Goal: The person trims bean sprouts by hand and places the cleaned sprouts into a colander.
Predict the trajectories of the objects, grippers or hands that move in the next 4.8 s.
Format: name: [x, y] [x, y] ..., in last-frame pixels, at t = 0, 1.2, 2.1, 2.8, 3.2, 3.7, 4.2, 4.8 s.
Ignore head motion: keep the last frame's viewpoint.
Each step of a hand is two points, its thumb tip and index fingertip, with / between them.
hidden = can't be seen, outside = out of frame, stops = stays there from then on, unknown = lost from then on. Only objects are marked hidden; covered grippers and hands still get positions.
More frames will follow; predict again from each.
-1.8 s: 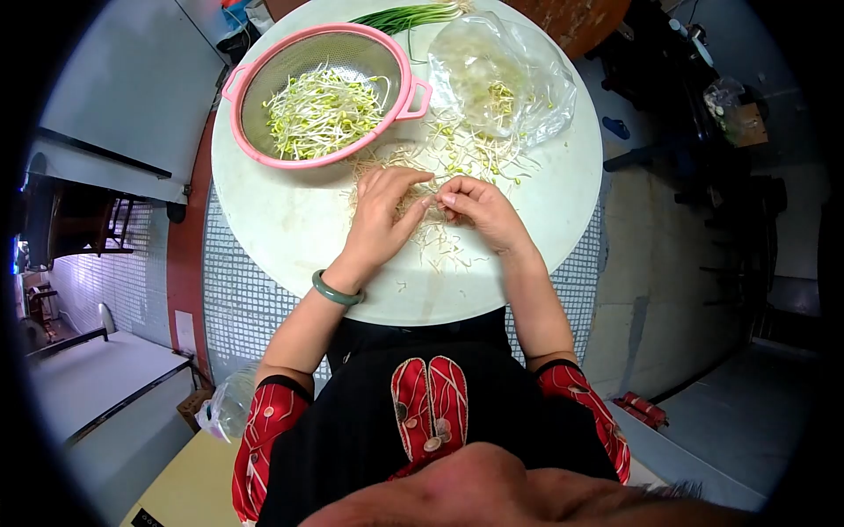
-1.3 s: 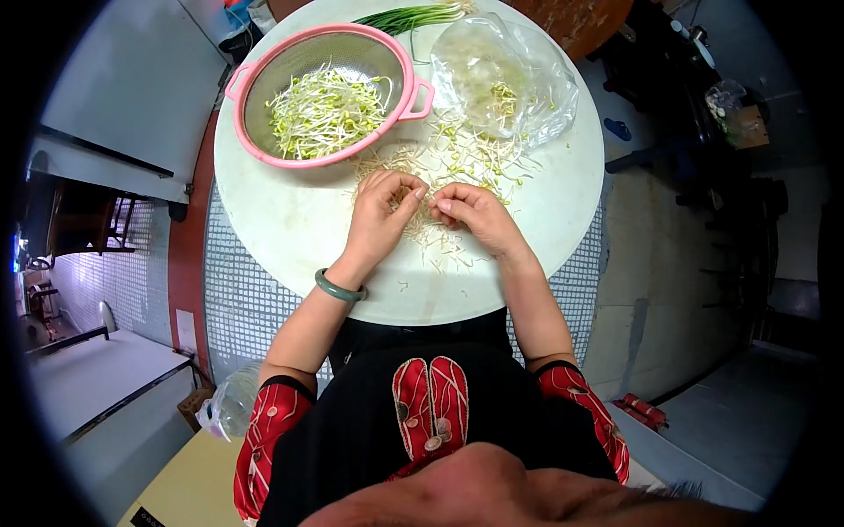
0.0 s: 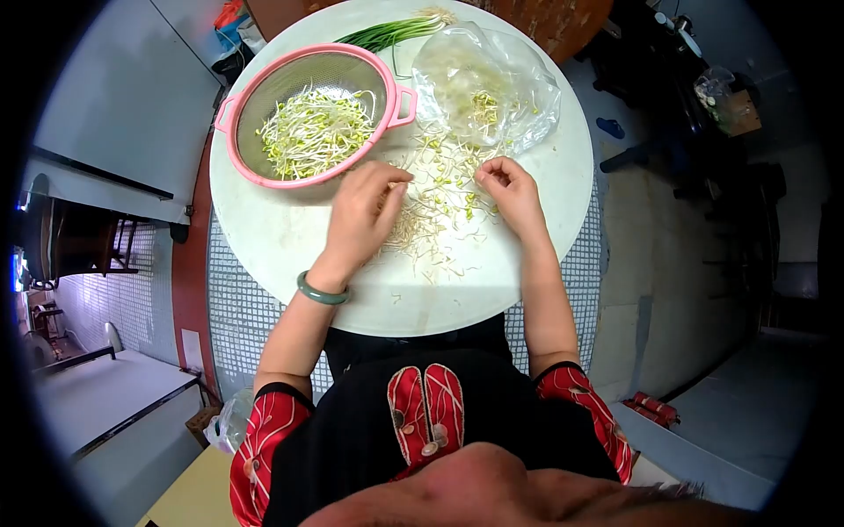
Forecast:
bean sprout: [475, 183] [449, 201] [460, 195] [451, 191] [450, 190] [445, 199] [446, 202] [440, 198]
left hand: [397, 187]/[403, 176] [446, 185]/[448, 184] [446, 188]/[449, 190] [443, 188]/[441, 180] [442, 186]/[440, 166] [443, 189]/[442, 167] [447, 194]/[442, 164] [440, 186]/[434, 159]
right hand: [476, 176]/[481, 177] [455, 193]/[456, 193] [463, 186]/[462, 186] [455, 189]/[459, 190] [455, 190]/[455, 193] [451, 198]/[448, 199] [462, 197]/[462, 189] [458, 195]/[456, 185]

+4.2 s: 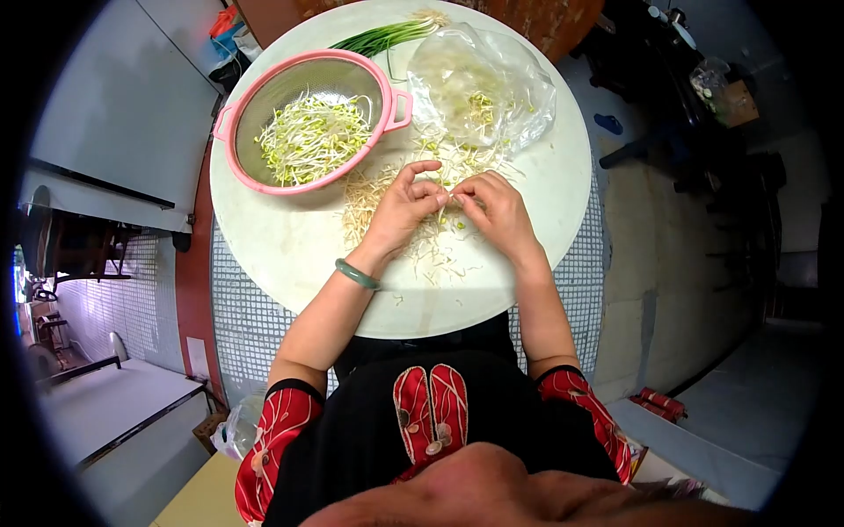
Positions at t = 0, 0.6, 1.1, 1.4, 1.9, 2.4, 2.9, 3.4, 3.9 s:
bean sprout: hidden hidden hidden hidden hidden hidden hidden [478, 186] [443, 210]
left hand: [446, 195]/[440, 166] [437, 187]/[432, 161] [419, 175]/[414, 152] [440, 195]/[435, 164] [448, 207]/[443, 167] [317, 139]/[313, 122] [381, 178]/[388, 159] [455, 209]/[453, 198] [444, 194]/[459, 195]
right hand: [460, 198]/[459, 190] [456, 196]/[454, 186] [439, 209]/[436, 200] [459, 183]/[453, 175] [464, 197]/[465, 187] [491, 213]/[493, 208] [495, 203]/[501, 199] [495, 188]/[498, 189] [452, 210]/[452, 211]

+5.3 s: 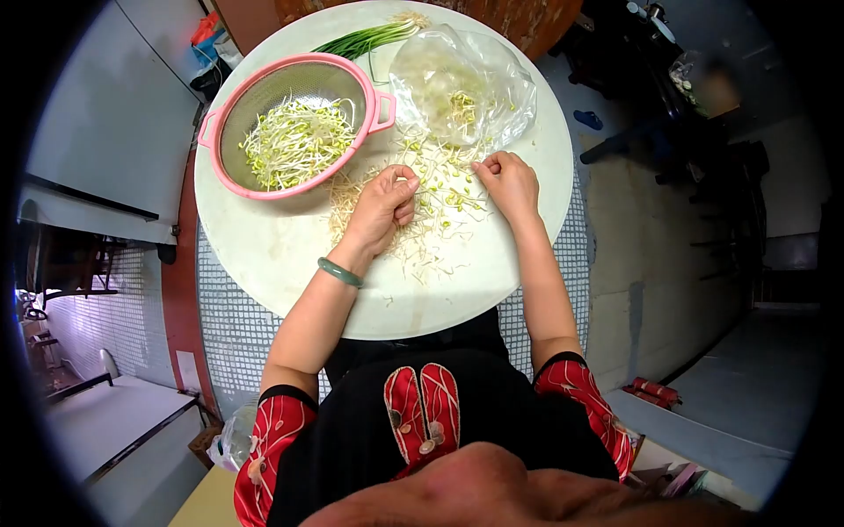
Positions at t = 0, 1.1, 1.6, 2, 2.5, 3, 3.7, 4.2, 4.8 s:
bean sprout: hidden [422, 201] [425, 192] [430, 200] [426, 207] [380, 201] hidden hidden hidden
bean sprout: hidden hidden hidden hidden hidden hidden [437, 193] [409, 200] [380, 184]
left hand: [416, 177]/[413, 181] [429, 190]/[432, 195] [435, 198]/[435, 201] [440, 205]/[442, 208] [436, 211]/[433, 213] [387, 163]/[395, 170] [415, 183]/[424, 182] [403, 175]/[419, 175] [378, 160]/[392, 159]
right hand: [479, 168]/[489, 169] [429, 225]/[430, 225] [447, 191]/[444, 189] [450, 195]/[451, 191] [459, 198]/[459, 188] [452, 204]/[455, 196] [443, 188]/[444, 188] [426, 219]/[428, 213] [429, 218]/[429, 212]

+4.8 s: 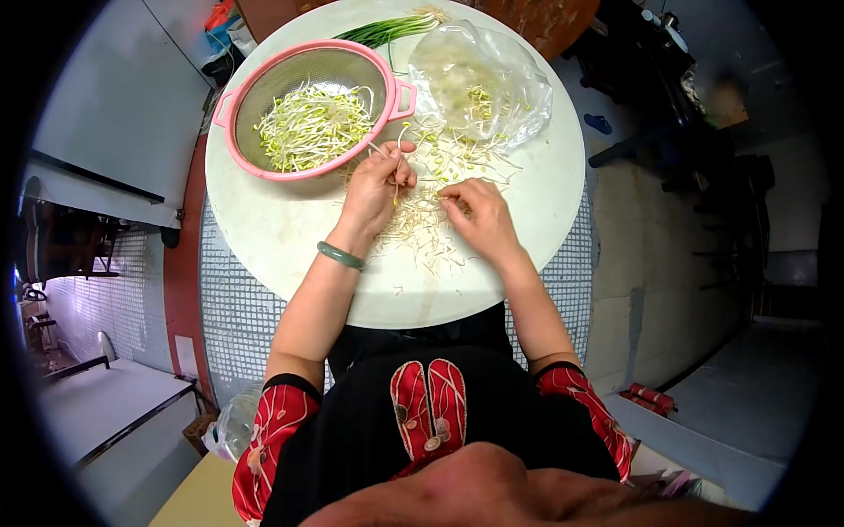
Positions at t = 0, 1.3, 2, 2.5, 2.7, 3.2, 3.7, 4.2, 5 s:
bean sprout: [397, 171] [431, 197] [393, 189] [390, 180] [392, 152] hidden hidden hidden hidden
bean sprout: hidden [437, 177] [391, 163] [373, 154] [374, 155] hidden hidden hidden hidden
bean sprout: hidden hidden hidden hidden [458, 196] [436, 192] [444, 174] [402, 146] hidden
left hand: [396, 148]/[411, 148] [439, 180]/[437, 184] [410, 160]/[414, 158] [399, 152]/[409, 146] [408, 156]/[412, 154] [430, 169]/[436, 174] [441, 181]/[440, 186] [394, 148]/[396, 144] [344, 122]/[335, 111]
right hand: [444, 208]/[445, 202] [446, 182]/[444, 168] [447, 209]/[445, 203] [455, 199]/[463, 196] [460, 191]/[463, 192] [438, 191]/[438, 194] [442, 175]/[444, 173] [442, 216]/[449, 208] [478, 160]/[480, 155]

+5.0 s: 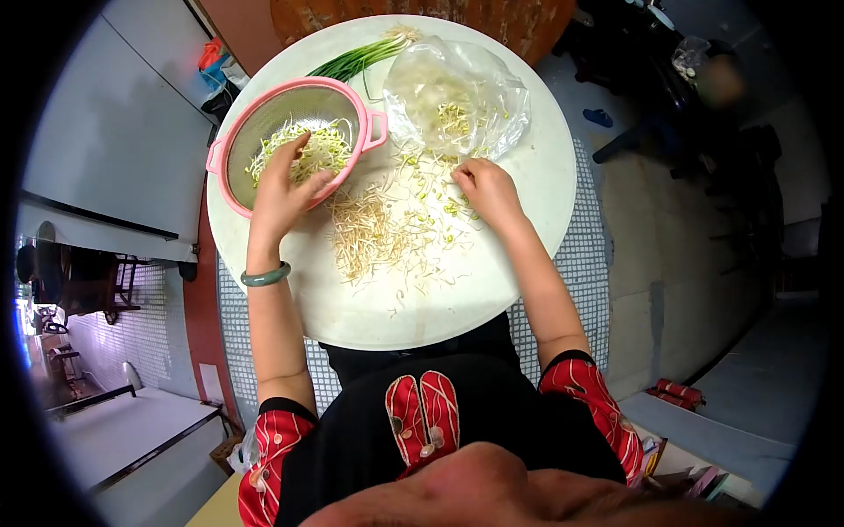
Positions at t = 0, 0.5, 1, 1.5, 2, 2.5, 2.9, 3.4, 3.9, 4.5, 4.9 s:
bean sprout: [452, 169] [431, 210] [428, 225] hidden hidden hidden hidden hidden hidden hidden hidden
bean sprout: hidden hidden hidden hidden [441, 181] [424, 207] [414, 213] hidden hidden hidden hidden
bean sprout: hidden hidden hidden hidden hidden hidden hidden [438, 180] [408, 203] [326, 185] hidden
left hand: [317, 161]/[308, 152] [427, 211]/[431, 207] [429, 232]/[432, 232] [388, 195]/[394, 192] [409, 199]/[412, 197] [427, 211]/[430, 215] [419, 210]/[422, 212] [393, 192]/[395, 192] [400, 191]/[404, 193] [336, 174]/[333, 170] [334, 174]/[328, 151]
right hand: [458, 177]/[460, 172] [428, 231]/[431, 223] [429, 222]/[434, 220] [448, 220]/[448, 210] [466, 181]/[456, 181] [438, 209]/[436, 200] [425, 244]/[437, 243] [444, 183]/[447, 176] [412, 210]/[409, 211] [407, 234]/[409, 231] [441, 166]/[444, 162]

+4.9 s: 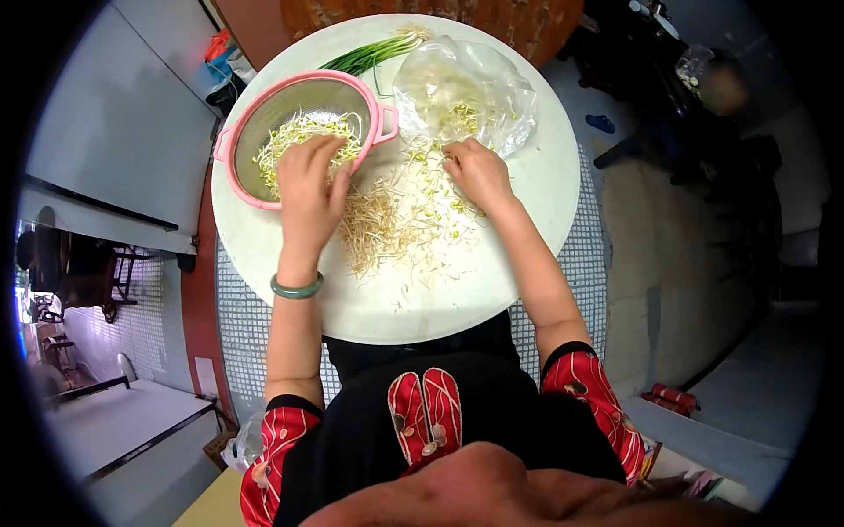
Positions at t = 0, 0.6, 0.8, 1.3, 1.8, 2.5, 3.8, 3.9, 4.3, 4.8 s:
bean sprout: [444, 155] [446, 198] [439, 203] [443, 207] hidden hidden hidden hidden hidden hidden
bean sprout: hidden hidden hidden hidden hidden [486, 144] [445, 205] [441, 206] [322, 128] hidden
left hand: [346, 164]/[343, 141] [434, 211]/[436, 203] [434, 197]/[442, 195] [440, 221]/[440, 227] [412, 216]/[410, 213] [365, 191]/[370, 176] [428, 213]/[425, 209] [427, 213]/[425, 210] [316, 149]/[322, 126] [338, 181]/[339, 157]
right hand: [449, 163]/[452, 159] [452, 194]/[457, 194] [440, 211]/[444, 213] [451, 200]/[450, 197] [454, 220]/[460, 212] [493, 145]/[490, 140] [460, 207]/[462, 203] [456, 209]/[456, 206] [453, 216]/[447, 213] [466, 149]/[460, 143]

